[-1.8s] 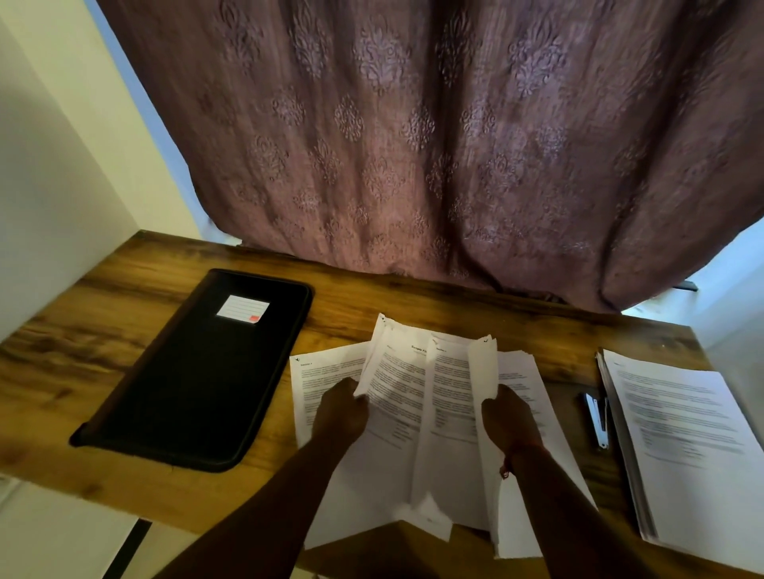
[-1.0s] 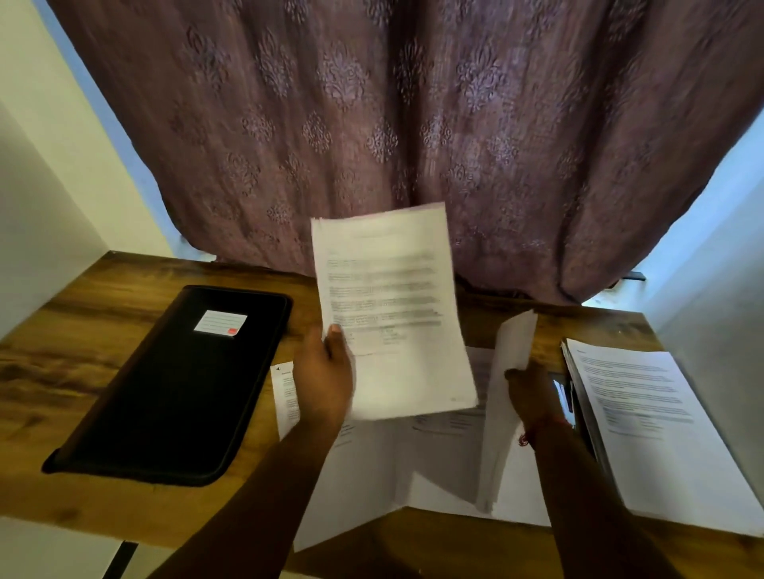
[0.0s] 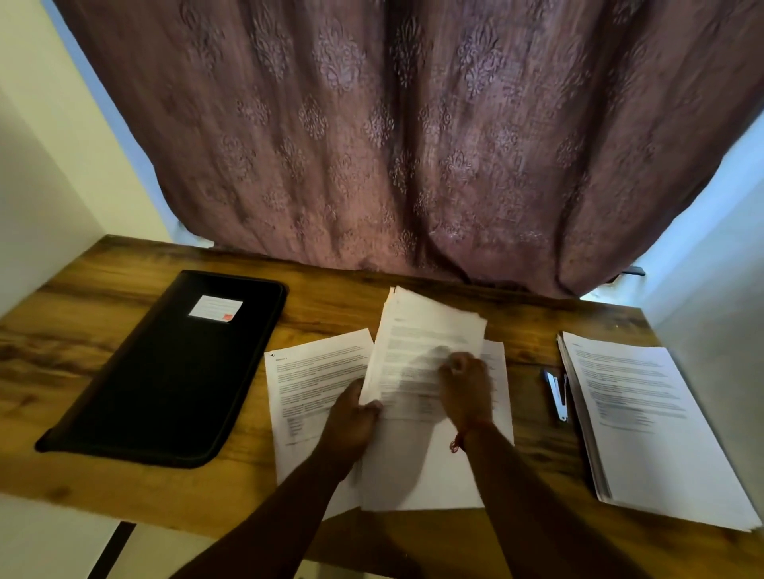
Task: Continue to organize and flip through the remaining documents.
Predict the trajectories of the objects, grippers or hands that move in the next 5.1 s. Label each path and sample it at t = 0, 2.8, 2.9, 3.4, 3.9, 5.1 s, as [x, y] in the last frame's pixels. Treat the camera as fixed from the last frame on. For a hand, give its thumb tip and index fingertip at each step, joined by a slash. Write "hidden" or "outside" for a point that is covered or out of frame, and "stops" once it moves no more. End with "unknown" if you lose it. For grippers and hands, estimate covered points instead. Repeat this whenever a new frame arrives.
bundle of printed sheets: [420, 400] [394, 367] [381, 372] [365, 423] [423, 356] [448, 363]
left hand: [381, 397]/[382, 376] [277, 411]/[265, 402] [279, 407]/[260, 400] [311, 382]/[311, 387] [373, 337]/[374, 324] [404, 287]/[393, 267]
right hand: [443, 364]/[443, 366] [412, 364]/[415, 372] [405, 369]/[410, 372] [401, 399]/[403, 390] [470, 350]/[476, 335] [517, 309]/[531, 292]

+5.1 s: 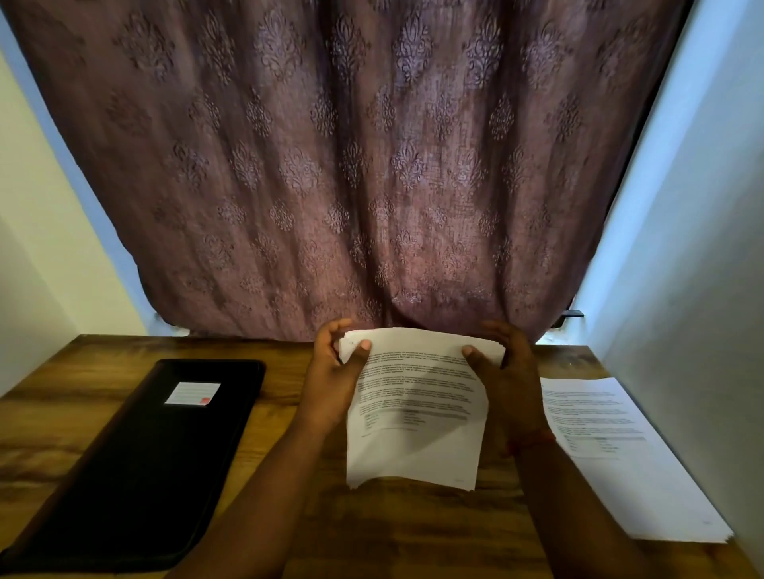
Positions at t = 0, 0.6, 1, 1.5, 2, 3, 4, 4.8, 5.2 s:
bundle of printed sheets: [417, 406] [405, 400] [404, 393] [404, 393] [402, 394] [399, 390] [403, 381] [404, 379] [401, 375]
left hand: [370, 342]/[360, 327] [367, 352]/[375, 348] [364, 340]/[361, 329] [368, 354]/[365, 343] [370, 368]/[372, 364] [370, 364]/[371, 356] [360, 333]/[368, 316] [357, 333]/[358, 318] [353, 348]/[362, 347]
right hand: [467, 349]/[476, 334] [439, 370]/[442, 362] [450, 356]/[448, 348] [435, 371]/[438, 361] [434, 386]/[441, 384] [431, 370]/[441, 362] [443, 332]/[438, 321] [447, 335]/[452, 320] [434, 359]/[441, 347]

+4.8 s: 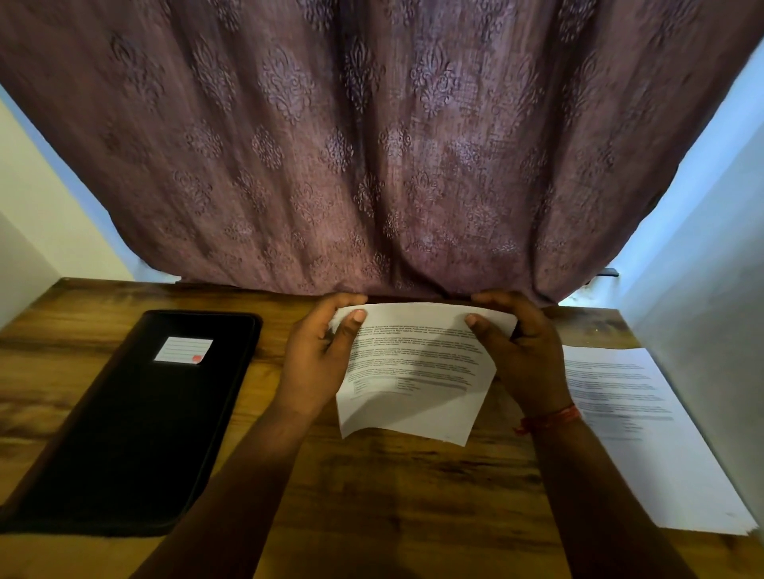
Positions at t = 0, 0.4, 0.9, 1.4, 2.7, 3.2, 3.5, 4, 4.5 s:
bundle of printed sheets: [414, 370] [411, 359] [405, 357] [405, 359] [414, 370] [413, 368] [412, 353] stops
left hand: [359, 311]/[359, 294] [353, 327]/[365, 323] [353, 333]/[357, 320] [354, 337]/[361, 326] [369, 308]/[382, 291] [368, 324]/[365, 309] [374, 326]/[377, 316] [376, 337]/[378, 327] [377, 343]/[375, 330]
right hand: [469, 318]/[478, 299] [451, 340]/[460, 327] [440, 349]/[446, 337] [443, 345]/[454, 344] [457, 312]/[448, 299] [466, 335]/[468, 317] [444, 347]/[453, 333] [438, 347]/[449, 348] [441, 352]/[456, 353]

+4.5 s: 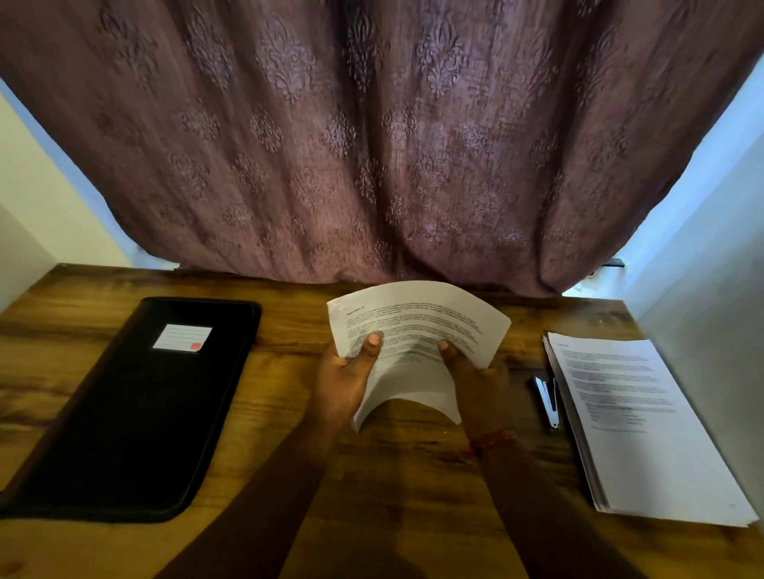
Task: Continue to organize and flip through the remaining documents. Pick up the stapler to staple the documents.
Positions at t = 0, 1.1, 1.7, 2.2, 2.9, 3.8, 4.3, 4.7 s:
bundle of printed sheets: [412, 346] [417, 358] [414, 404] [412, 422] [399, 417] [400, 421] [409, 416] [411, 424]
small silver stapler: [547, 401] [547, 401] [541, 385] [501, 378] [447, 291] [377, 293] [391, 293] [395, 293]
left hand: [379, 333]/[377, 320] [374, 319]/[386, 315] [374, 371]/[378, 357] [372, 392]/[370, 376] [367, 375]/[372, 357] [367, 376]/[373, 349] [383, 365]/[386, 340] [388, 370]/[393, 338]
right hand: [444, 343]/[460, 344] [449, 330]/[452, 327] [527, 390]/[541, 377] [492, 377]/[503, 354] [426, 297]/[432, 294] [376, 318]/[371, 297] [390, 324]/[383, 308] [400, 318]/[393, 300]

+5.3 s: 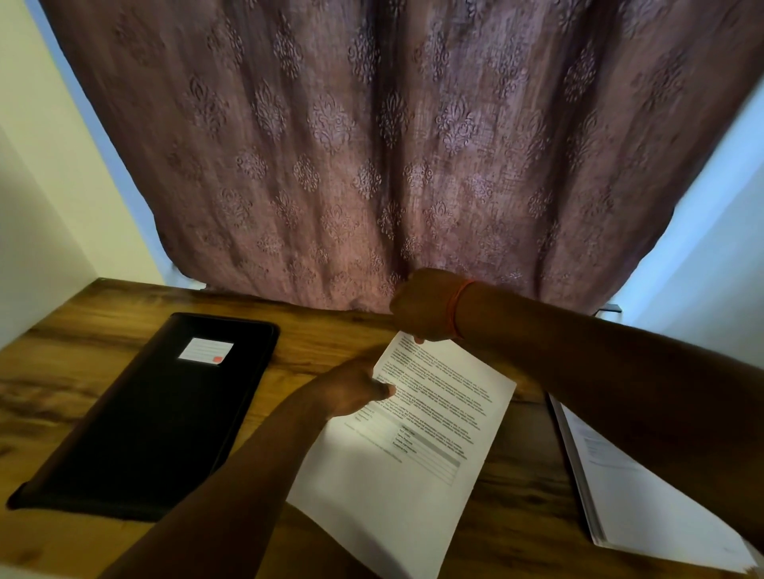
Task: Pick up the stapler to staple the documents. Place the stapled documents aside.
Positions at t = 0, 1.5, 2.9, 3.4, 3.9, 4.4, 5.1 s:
bundle of printed sheets: [408, 444] [377, 415] [632, 458] [623, 457] [591, 414] [402, 407] [347, 421]
thick stack of printed documents: [633, 495] [633, 495] [633, 495] [732, 454] [667, 415] [413, 409] [334, 419]
left hand: [393, 392]/[401, 359] [349, 381]/[351, 366] [582, 430]/[587, 422] [595, 428]/[588, 411] [544, 392]/[534, 376] [354, 390]/[354, 374] [316, 405]/[308, 384]
right hand: [410, 332]/[406, 318] [459, 384]/[435, 402] [678, 449]/[680, 422] [651, 453]/[658, 436] [630, 405]/[635, 410] [438, 399]/[439, 391] [394, 422]/[405, 409]

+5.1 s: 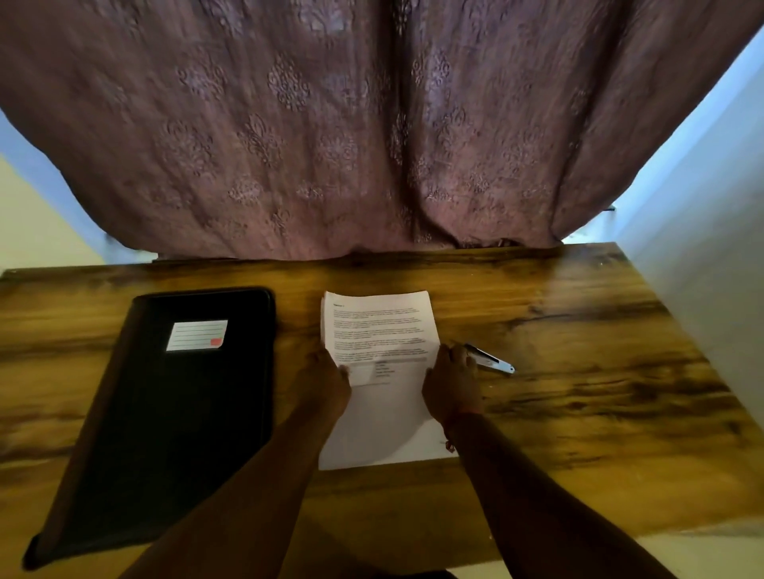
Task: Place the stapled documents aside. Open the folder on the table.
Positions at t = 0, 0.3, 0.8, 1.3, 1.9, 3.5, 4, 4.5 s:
left hand: [346, 367]/[330, 347] [348, 366]/[331, 348] [339, 403]/[308, 360] [254, 434]/[219, 393] [153, 413]/[133, 375] [174, 344]/[159, 325] stops
right hand: [433, 366]/[438, 351] [432, 367]/[435, 351] [378, 397]/[384, 349] [289, 432]/[297, 374] [189, 417]/[214, 369] [176, 288]/[186, 287] [162, 285]/[172, 279] [174, 285]/[182, 283]

